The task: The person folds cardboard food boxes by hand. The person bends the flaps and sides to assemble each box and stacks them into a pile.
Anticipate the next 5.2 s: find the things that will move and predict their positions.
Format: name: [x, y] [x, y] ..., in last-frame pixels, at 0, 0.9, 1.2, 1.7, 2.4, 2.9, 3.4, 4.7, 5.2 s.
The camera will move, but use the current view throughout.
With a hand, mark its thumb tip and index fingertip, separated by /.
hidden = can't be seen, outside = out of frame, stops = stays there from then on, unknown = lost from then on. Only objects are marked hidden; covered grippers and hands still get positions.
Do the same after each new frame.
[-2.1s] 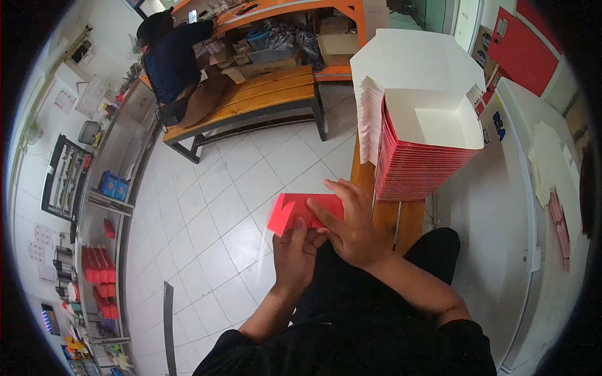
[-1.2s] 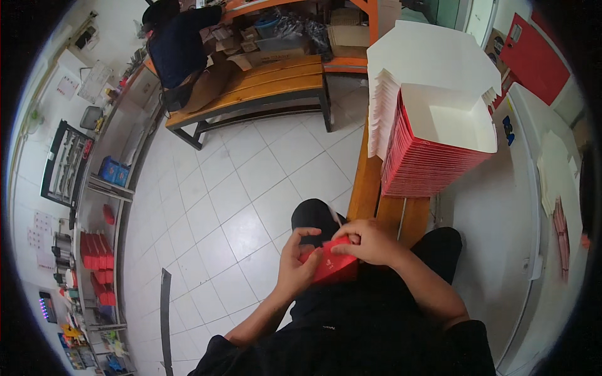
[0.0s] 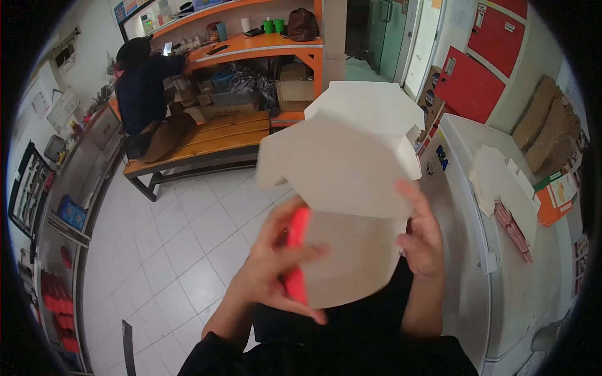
red and white cardboard food box: [346, 218] [389, 109] [379, 125] [375, 141] [371, 148] [371, 149] [372, 143] stops
red and white cardboard food box: hidden hidden hidden hidden hidden hidden [523, 207] [437, 173] [247, 255]
left hand: [326, 318]/[327, 247] [336, 163]/[335, 141] [339, 166]/[332, 144] [338, 168]/[346, 143] [348, 170]/[336, 139] [345, 158]/[331, 135] [336, 158]/[325, 133] [301, 223]/[298, 167] [232, 259]/[227, 248]
right hand: [400, 232]/[394, 189] [405, 129]/[410, 127] [406, 145]/[414, 131] [411, 135]/[409, 127] [396, 128]/[405, 138] [401, 127]/[397, 137] [472, 162]/[475, 157] [367, 349]/[384, 335] [253, 275]/[252, 260]

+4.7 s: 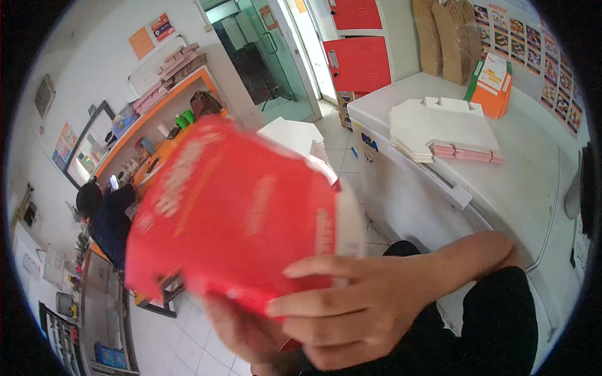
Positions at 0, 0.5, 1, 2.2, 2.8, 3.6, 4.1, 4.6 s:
red and white cardboard food box: [246, 216] [227, 323] [273, 328] [240, 323] [234, 319] [256, 317] [249, 208] [285, 129]
left hand: [215, 287]/[202, 254] [237, 332]/[230, 326] [259, 341]/[258, 341] [236, 332]/[230, 326] [238, 329]/[231, 322] [267, 333]/[245, 327] [226, 250]/[201, 223] [284, 231]/[254, 202]
right hand: [318, 352]/[325, 336] [252, 335]/[242, 325] [265, 317]/[258, 310] [257, 331]/[237, 311] [259, 328]/[238, 310] [273, 339]/[275, 330] [292, 161]/[293, 140] [303, 153]/[310, 129]

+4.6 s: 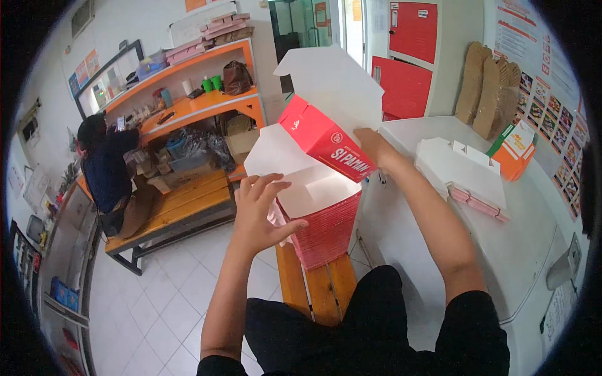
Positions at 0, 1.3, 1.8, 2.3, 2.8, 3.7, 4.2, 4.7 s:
red and white cardboard food box: [333, 127] [309, 178] [309, 183] [311, 176] stops
red and white cardboard food box: hidden hidden [460, 172] [460, 172] [467, 174] [286, 231] [210, 289] [257, 314]
left hand: [306, 224]/[286, 185] [297, 224]/[290, 207] [302, 226]/[294, 199] [304, 227]/[285, 200] [331, 258]/[319, 245] [242, 285]/[229, 258] [221, 302]/[215, 287] [246, 320]/[243, 316]
right hand: [341, 156]/[352, 136] [329, 163]/[344, 157] [309, 172]/[308, 152] [472, 185]/[465, 162] [492, 205]/[485, 191] [307, 365]/[298, 355] [245, 322]/[247, 313] [256, 313]/[248, 302]

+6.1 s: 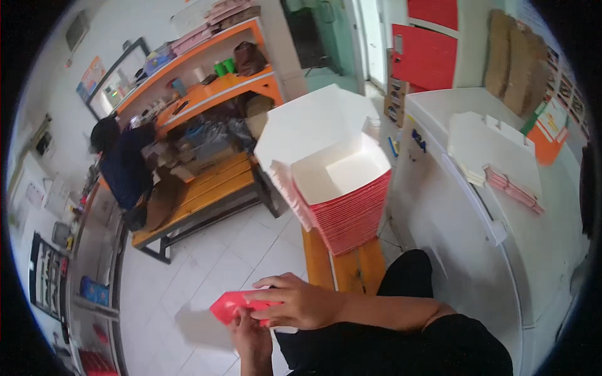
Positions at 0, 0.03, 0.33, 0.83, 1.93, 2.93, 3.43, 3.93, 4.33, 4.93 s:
red and white cardboard food box: [235, 308] [238, 304] [242, 295] [279, 307] [279, 231] [339, 143] [340, 159] [332, 167] [332, 165] [336, 158]
left hand: [244, 308]/[247, 299] [243, 306]/[247, 297] [251, 308]/[249, 293] [265, 329]/[261, 319] [258, 284]/[206, 244] [324, 212]/[297, 184] [324, 214]/[314, 196] [323, 214]/[306, 177] [322, 214]/[302, 175] [330, 218]/[316, 184]
right hand: [269, 327]/[249, 312] [274, 328]/[254, 316] [265, 314]/[247, 294] [282, 298]/[281, 289] [344, 227]/[361, 209] [374, 142]/[375, 125] [374, 137]/[373, 127] [348, 142]/[367, 134] [324, 146]/[319, 116] [518, 179]/[507, 145]

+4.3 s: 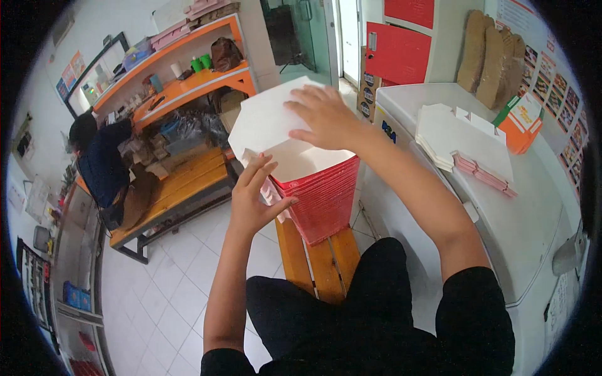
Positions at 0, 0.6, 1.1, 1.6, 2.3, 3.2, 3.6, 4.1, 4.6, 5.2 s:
red and white cardboard food box: [468, 143] [468, 143] [498, 160] [361, 88] [215, 295] [259, 286] [261, 297] [234, 278] [238, 287] [273, 303]
left hand: [294, 199]/[274, 162] [301, 203]/[287, 170] [290, 266]/[366, 257] [414, 363]/[423, 291] [200, 295]/[205, 285] [249, 298]/[247, 297] [258, 303]/[253, 302] [229, 282]/[237, 267] [255, 281]/[248, 273] [261, 304]/[257, 292]
right hand: [295, 135]/[291, 107] [489, 165]/[477, 133] [511, 164]/[511, 161] [437, 82]/[434, 65] [233, 315]/[227, 301] [254, 283]/[242, 269] [258, 284]/[252, 270] [271, 277]/[255, 266] [255, 281]/[244, 265] [275, 298]/[267, 287]

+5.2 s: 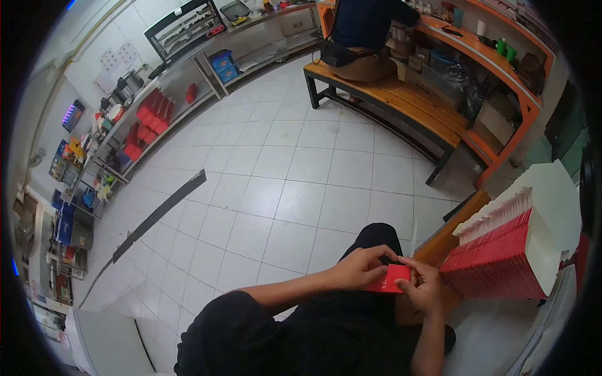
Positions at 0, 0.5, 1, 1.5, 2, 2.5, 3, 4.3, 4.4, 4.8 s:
red and white cardboard food box: [393, 278] [416, 241] [539, 290] [571, 229] [540, 227] [540, 240] [546, 243] stops
left hand: [386, 266]/[394, 255] [405, 282]/[413, 256] [507, 307]/[539, 237] [502, 268]/[526, 229] [502, 257]/[517, 228] [498, 258]/[518, 240] [502, 257]/[529, 230] [496, 351]/[529, 343] [494, 349]/[518, 345] [353, 168]/[341, 105]
right hand: [397, 277]/[402, 262] [403, 288]/[418, 280] [544, 285]/[559, 276] [555, 248]/[559, 248] [551, 258]/[560, 246] [551, 254]/[557, 247] [569, 277]/[568, 280] unknown

